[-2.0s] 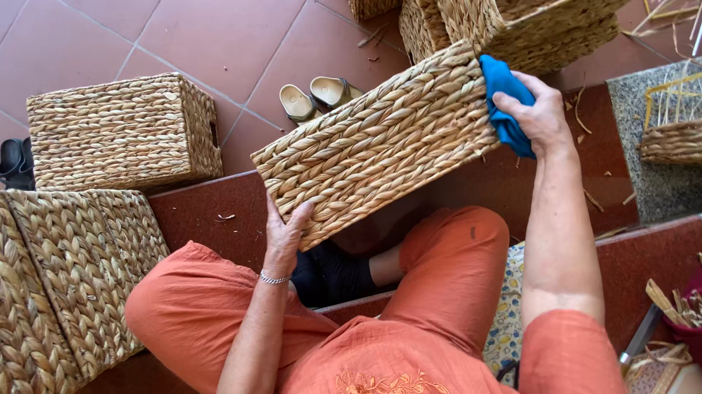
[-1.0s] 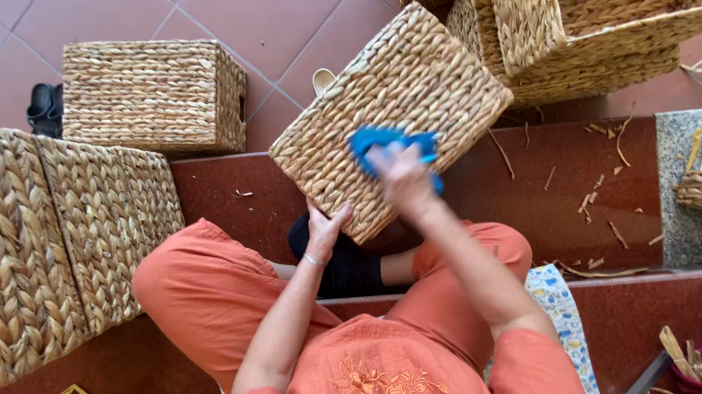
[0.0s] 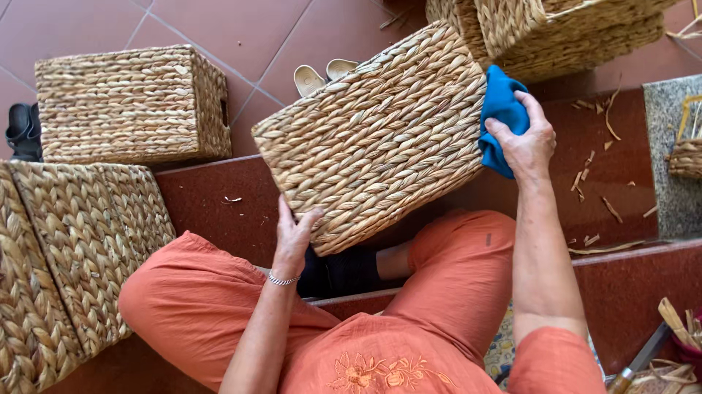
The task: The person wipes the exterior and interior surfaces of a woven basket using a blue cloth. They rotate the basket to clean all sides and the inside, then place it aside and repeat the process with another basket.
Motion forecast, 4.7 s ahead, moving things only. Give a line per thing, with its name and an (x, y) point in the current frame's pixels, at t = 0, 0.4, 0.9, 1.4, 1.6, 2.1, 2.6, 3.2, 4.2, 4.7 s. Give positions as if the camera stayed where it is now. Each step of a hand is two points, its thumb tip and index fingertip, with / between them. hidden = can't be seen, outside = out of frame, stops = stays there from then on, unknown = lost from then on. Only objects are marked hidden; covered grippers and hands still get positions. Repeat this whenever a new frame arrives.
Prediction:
rectangular woven basket: (373, 138) (349, 159) (371, 153) (375, 154) (375, 152) (380, 153) (374, 149) (376, 155) (378, 119) (376, 61)
blue cloth: (501, 118) (463, 148) (317, 187) (354, 119) (259, 174) (404, 90) (427, 135) (464, 135) (385, 195) (359, 175)
left hand: (320, 210)/(292, 182) (290, 219)/(266, 203) (279, 211)/(272, 196) (287, 212)/(275, 198) (285, 211)/(273, 197) (295, 207)/(283, 200) (306, 214)/(288, 199) (278, 180)/(301, 183) (279, 123)/(295, 135) (288, 77)/(303, 86)
right hand: (485, 124)/(516, 94) (457, 161)/(473, 132) (327, 203)/(303, 196) (345, 140)/(338, 119) (270, 190)/(248, 183) (396, 105)/(408, 69) (433, 153)/(427, 125) (459, 146)/(474, 115) (394, 235)/(382, 217) (373, 207)/(345, 188)

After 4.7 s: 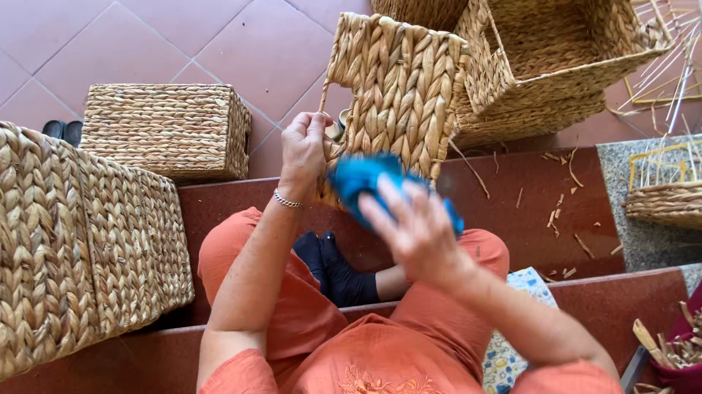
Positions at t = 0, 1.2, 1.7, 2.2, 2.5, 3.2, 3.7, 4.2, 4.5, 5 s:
rectangular woven basket: (391, 112) (382, 137) (390, 127) (383, 123) (379, 140) (360, 150) (344, 186) (342, 193) (333, 190) (337, 199)
blue cloth: (378, 188) (400, 37) (391, 140) (389, 207) (413, 129) (436, 156) (448, 185) (344, 192) (431, 177) (395, 197)
left hand: (321, 117)/(331, 125) (322, 142)/(334, 145) (327, 139)/(336, 139) (320, 139)/(328, 138) (316, 151)/(324, 153) (269, 170)/(282, 172) (245, 200)/(258, 205) (237, 203)/(259, 196) (240, 206)/(258, 198) (234, 204)/(253, 191)
right hand: (388, 217)/(367, 197) (409, 45)/(388, 18) (412, 158)/(391, 143) (386, 240)/(365, 216) (429, 143)/(414, 127) (429, 185)/(452, 155) (439, 192)/(455, 172) (365, 219)/(350, 199) (417, 198)/(432, 173) (403, 220)/(397, 203)

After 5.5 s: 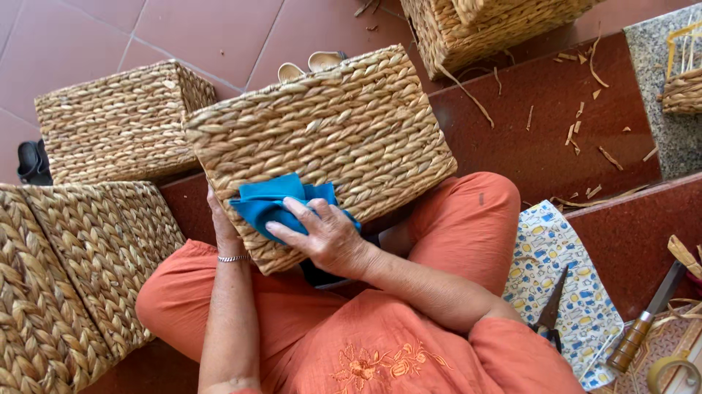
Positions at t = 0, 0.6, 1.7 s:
rectangular woven basket: (322, 153) (328, 150) (353, 122)
blue cloth: (281, 204) (449, 107) (370, 117)
left hand: (205, 185)/(224, 163) (204, 145)/(227, 141) (242, 148)/(243, 133)
right hand: (304, 223)/(278, 215) (438, 96)/(450, 72) (379, 154)/(363, 132)

